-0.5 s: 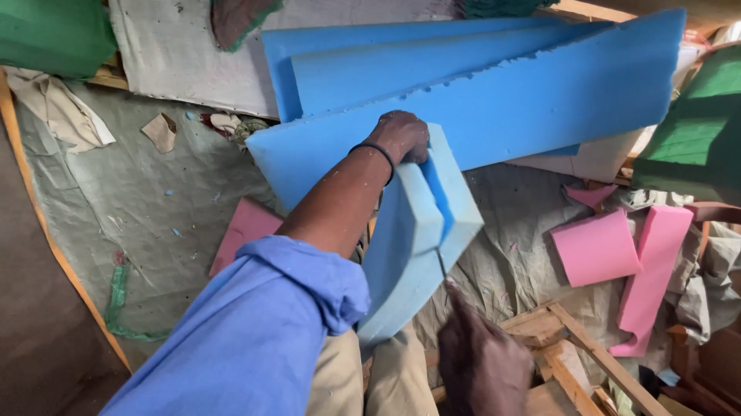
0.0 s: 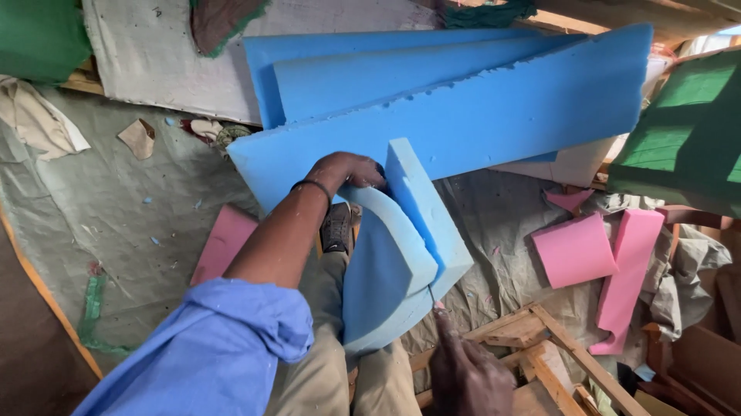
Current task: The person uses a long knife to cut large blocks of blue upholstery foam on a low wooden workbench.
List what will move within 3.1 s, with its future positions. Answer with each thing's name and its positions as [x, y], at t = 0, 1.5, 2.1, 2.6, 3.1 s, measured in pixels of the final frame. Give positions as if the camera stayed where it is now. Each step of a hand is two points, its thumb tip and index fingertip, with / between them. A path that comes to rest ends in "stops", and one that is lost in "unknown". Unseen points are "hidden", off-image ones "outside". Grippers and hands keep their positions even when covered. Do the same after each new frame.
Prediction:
light blue partly split foam block: [408, 254] [378, 242] [392, 248] [395, 247] [386, 242]
long thin knife: [433, 297] [398, 281] [403, 291] [405, 283] [395, 286]
left hand: [386, 184]/[375, 188] [343, 180]/[348, 179] [369, 191]/[365, 182] [366, 192]/[376, 184] [358, 187]/[363, 183]
right hand: [445, 344]/[440, 310] [416, 333]/[405, 290] [410, 339]/[408, 304] [410, 328]/[409, 292] [410, 333]/[404, 299]

